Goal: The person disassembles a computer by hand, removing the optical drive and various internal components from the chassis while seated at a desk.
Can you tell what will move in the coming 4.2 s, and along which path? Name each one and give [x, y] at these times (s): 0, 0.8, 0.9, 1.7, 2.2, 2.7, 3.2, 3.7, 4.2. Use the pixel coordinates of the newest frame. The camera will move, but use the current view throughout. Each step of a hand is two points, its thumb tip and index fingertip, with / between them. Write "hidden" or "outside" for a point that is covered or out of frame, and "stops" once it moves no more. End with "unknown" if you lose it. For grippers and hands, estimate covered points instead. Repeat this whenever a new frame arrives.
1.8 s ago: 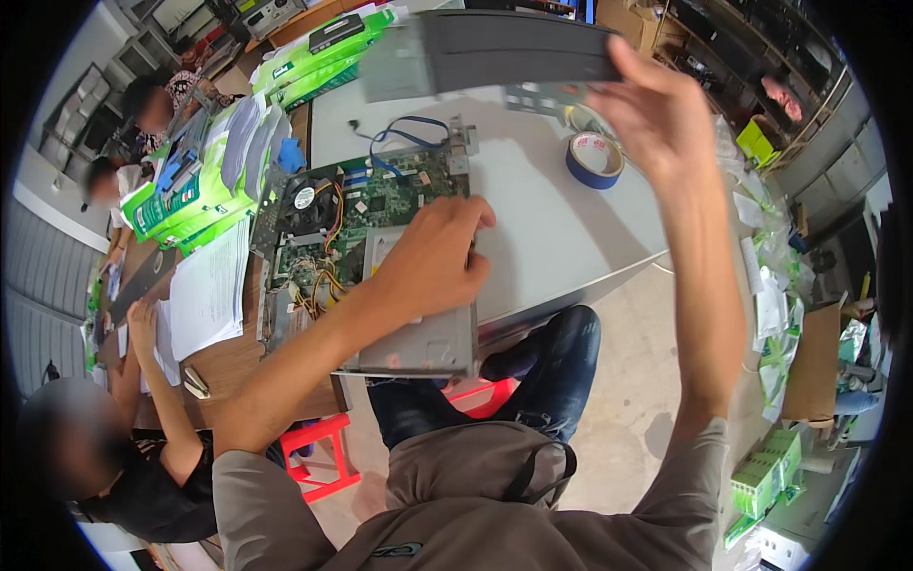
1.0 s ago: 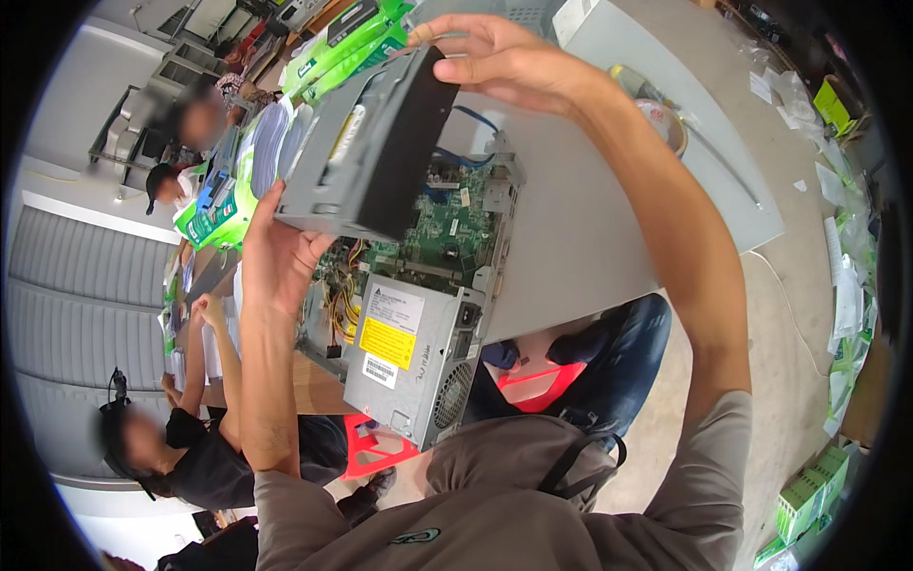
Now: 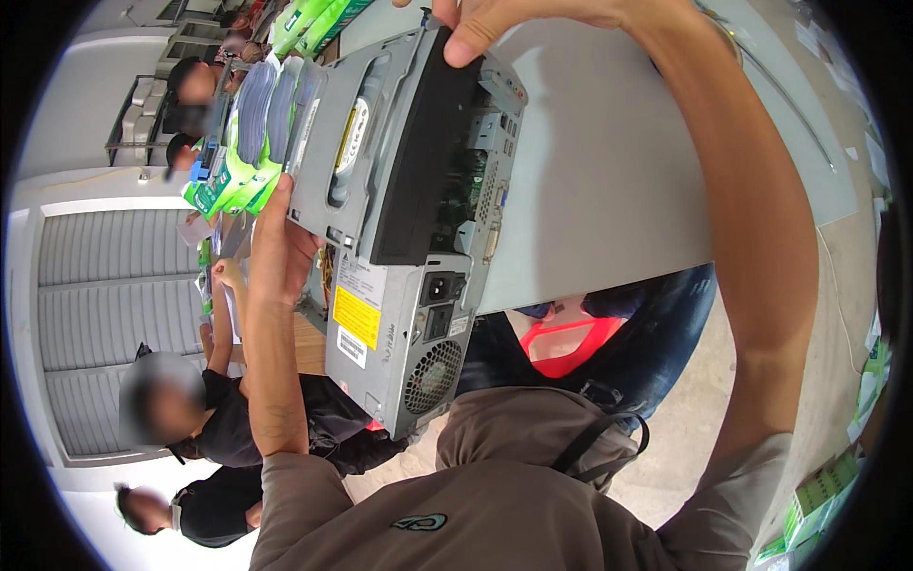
optical drive in metal bracket: [382, 146] [328, 127] [311, 128] [246, 242] [291, 278] [293, 316] [289, 327] [309, 297] [309, 300]
left hand: [281, 175]/[308, 171] [251, 176]/[278, 155] [229, 180]/[258, 152] [229, 314]/[240, 289] [258, 328]/[275, 292] [284, 342]/[282, 326] [276, 339]/[276, 336] [291, 327]/[295, 297] [292, 329]/[298, 303]
right hand: [468, 64]/outside outside outside outside/[492, 22] outside outside outside outside/[566, 5] [534, 3]/[554, 12]

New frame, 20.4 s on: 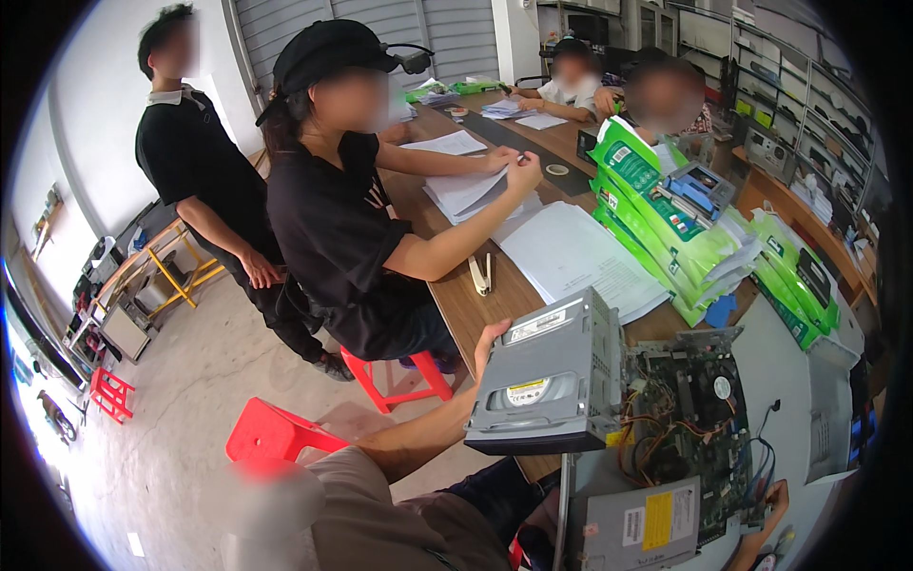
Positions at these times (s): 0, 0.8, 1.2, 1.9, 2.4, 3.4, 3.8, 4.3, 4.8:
optical drive in metal bracket: [549, 375] [497, 344] [507, 348] [512, 355] [514, 354] [475, 319] [471, 317] [462, 321] [471, 325]
open computer chassis: [659, 447] [659, 447] [659, 447] [659, 447] [659, 447] [659, 447] [662, 446] [673, 455] [702, 466]
left hand: [506, 322]/[547, 323] [496, 329]/[504, 338] [495, 333]/[501, 345] [480, 328]/[515, 326] [480, 326]/[517, 322] [501, 319]/[523, 311] [498, 320]/[519, 310] stops
right hand: [785, 484]/[773, 502] [779, 484]/[772, 498] [778, 486]/[773, 498] [770, 488]/[771, 498] [771, 488]/[771, 499] outside [559, 556]/outside outside unknown

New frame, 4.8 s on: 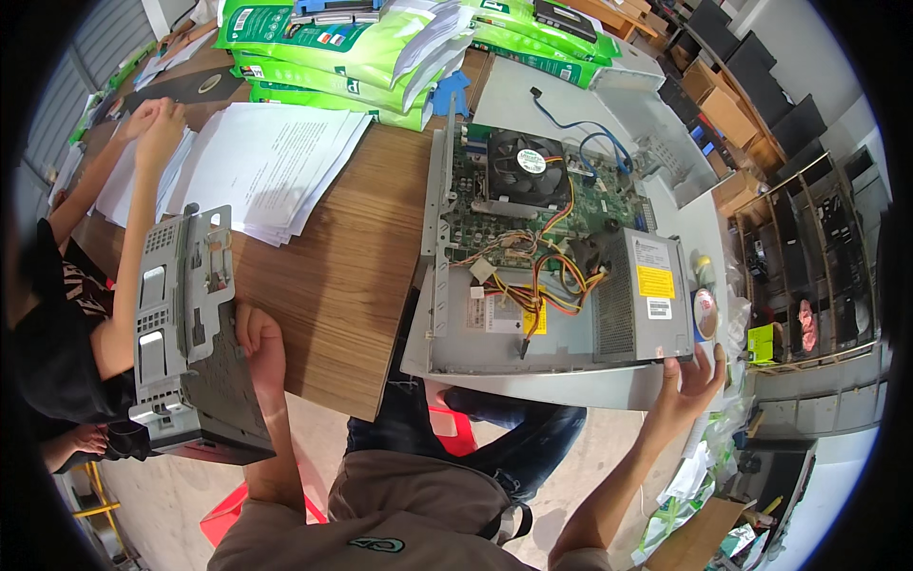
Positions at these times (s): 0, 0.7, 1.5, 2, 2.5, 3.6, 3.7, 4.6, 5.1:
optical drive in metal bracket: [193, 340] [196, 338] [199, 336] [196, 338] [193, 334] [191, 325] [194, 329] [224, 331] [201, 334]
open computer chassis: [549, 257] [549, 252] [542, 251] [542, 261] [553, 275] [568, 272] [565, 269] [546, 265] [574, 292]
right hand: [673, 358]/[718, 348] [418, 335]/[451, 266] [432, 345]/[410, 278] [477, 415]/[437, 369] [590, 451]/[572, 427] [709, 239]/[723, 223] [693, 218]/[707, 209] [665, 174]/[679, 161] [747, 333]/[720, 350]

